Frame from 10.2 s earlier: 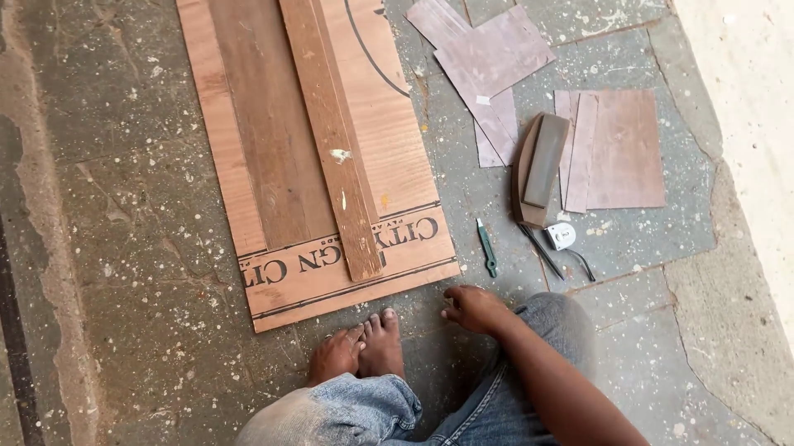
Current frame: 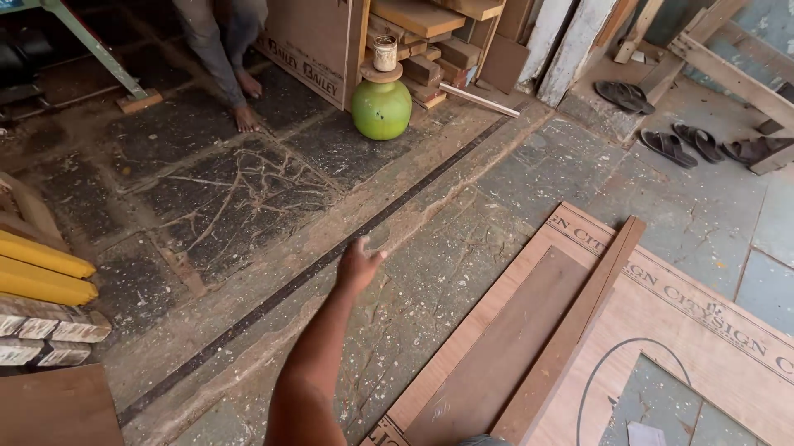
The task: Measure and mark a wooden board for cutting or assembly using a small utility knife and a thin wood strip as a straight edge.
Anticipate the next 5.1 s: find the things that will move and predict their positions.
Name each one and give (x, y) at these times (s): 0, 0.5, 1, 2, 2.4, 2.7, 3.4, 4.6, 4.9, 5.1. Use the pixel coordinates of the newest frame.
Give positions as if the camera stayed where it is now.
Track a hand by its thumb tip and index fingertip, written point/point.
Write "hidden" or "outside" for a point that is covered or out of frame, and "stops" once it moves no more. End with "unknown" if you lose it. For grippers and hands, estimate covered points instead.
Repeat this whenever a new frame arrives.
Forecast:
thin wood strip: hidden (372, 23) (573, 151) (591, 380) (576, 370) (580, 361) stops
left hand: (385, 254)/(366, 237) (381, 79)/(353, 65) (578, 190)/(569, 139) (536, 421)/(546, 366) (539, 428)/(546, 368) stops

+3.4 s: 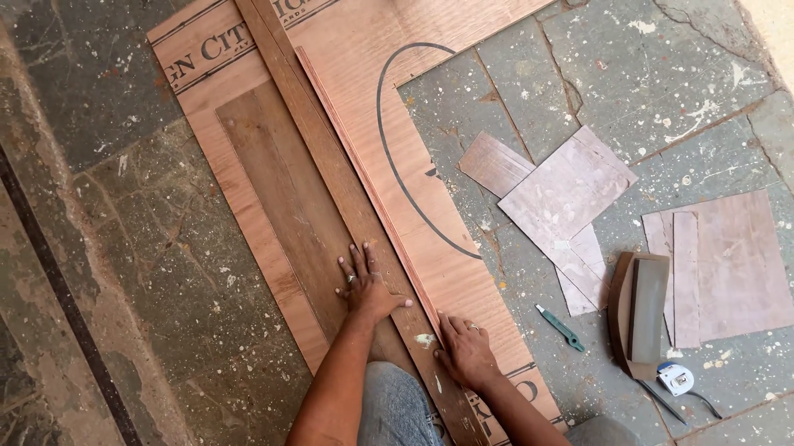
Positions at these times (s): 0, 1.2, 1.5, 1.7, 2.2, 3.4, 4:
thin wood strip: (371, 193) (372, 196) (370, 197) (371, 196) (372, 195) (365, 185) (377, 210)
left hand: (411, 305)/(364, 242) (412, 307)/(364, 245) (410, 307)/(364, 246) (411, 308)/(364, 246) (410, 308)/(365, 246) (400, 277)/(366, 269) (397, 288)/(363, 281)
right hand: (436, 354)/(444, 313) (435, 355)/(442, 312) (436, 356)/(442, 313) (434, 355)/(442, 313) (434, 356)/(441, 313) (451, 350)/(459, 329) (456, 346)/(464, 330)

